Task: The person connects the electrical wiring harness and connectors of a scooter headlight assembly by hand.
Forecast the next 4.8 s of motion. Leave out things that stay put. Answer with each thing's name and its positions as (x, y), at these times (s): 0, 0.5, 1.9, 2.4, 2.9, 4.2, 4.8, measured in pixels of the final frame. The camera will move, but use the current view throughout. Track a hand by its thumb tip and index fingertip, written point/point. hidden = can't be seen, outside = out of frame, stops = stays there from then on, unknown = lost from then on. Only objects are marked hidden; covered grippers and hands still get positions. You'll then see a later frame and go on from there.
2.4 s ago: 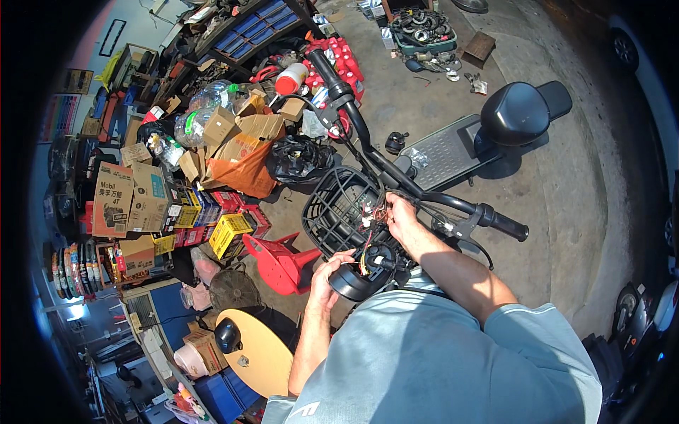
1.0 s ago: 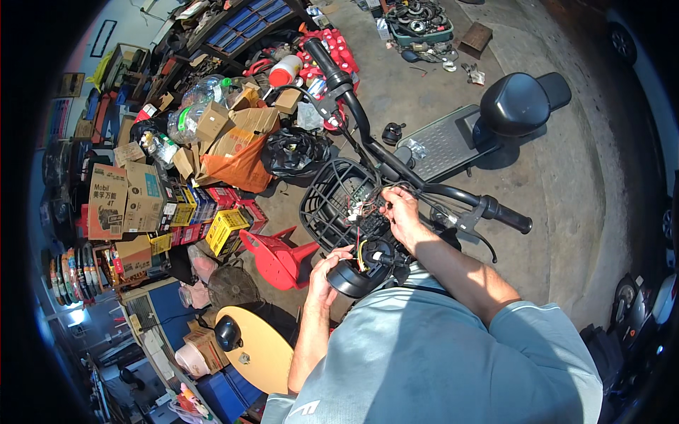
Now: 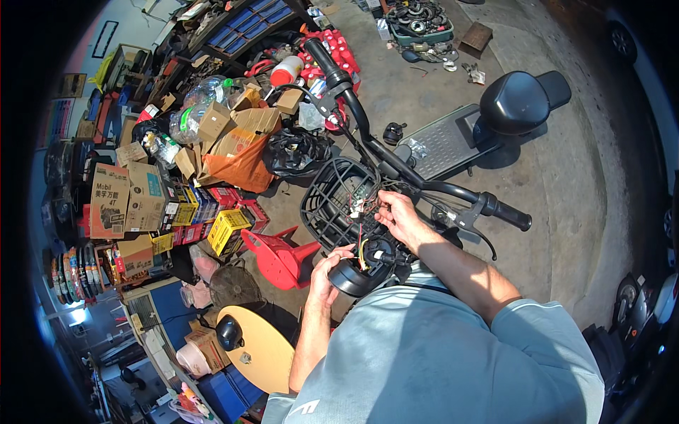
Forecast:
black round headlight assembly: (364, 267) (364, 267) (366, 265) (366, 264) (375, 258) (386, 249) (385, 246)
left hand: (337, 257)/(351, 255) (337, 256)/(351, 255) (338, 256)/(351, 255) (339, 254)/(353, 253) (350, 238)/(363, 240) (367, 228)/(379, 221) (374, 220)/(381, 220)
right hand: (381, 194)/(380, 195) (381, 200)/(380, 199) (377, 208)/(377, 199) (379, 203)/(377, 194) (385, 190)/(385, 189) (385, 207)/(385, 201) (382, 215)/(383, 209)

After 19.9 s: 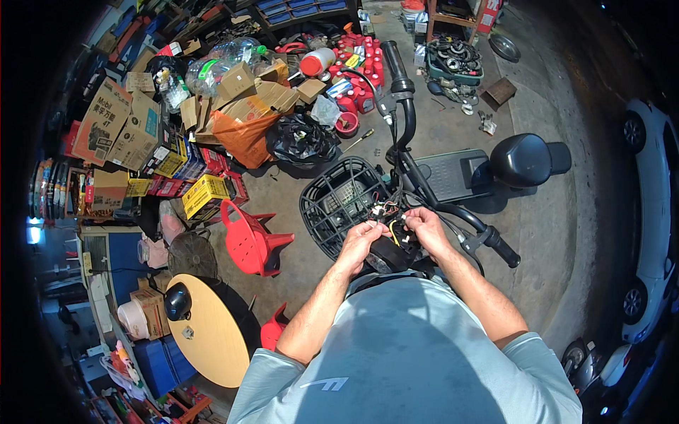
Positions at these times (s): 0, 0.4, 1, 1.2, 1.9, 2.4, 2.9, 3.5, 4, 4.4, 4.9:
left hand: (380, 225)/(386, 230) (377, 224)/(384, 229) (380, 226)/(388, 230) (378, 227)/(388, 229) (376, 228)/(386, 230) (376, 228)/(386, 230) (378, 230)/(388, 225) (381, 230)/(392, 226) (381, 229)/(393, 226) (380, 231)/(389, 223) (383, 230)/(392, 216)
right hand: (407, 219)/(405, 217) (414, 237)/(417, 227) (414, 242)/(423, 231) (414, 243)/(421, 237) (416, 244)/(418, 240) (415, 246)/(416, 240) (415, 244)/(416, 239) (415, 245)/(418, 236) (412, 230)/(412, 225) (411, 230)/(407, 230) (395, 232)/(391, 231)

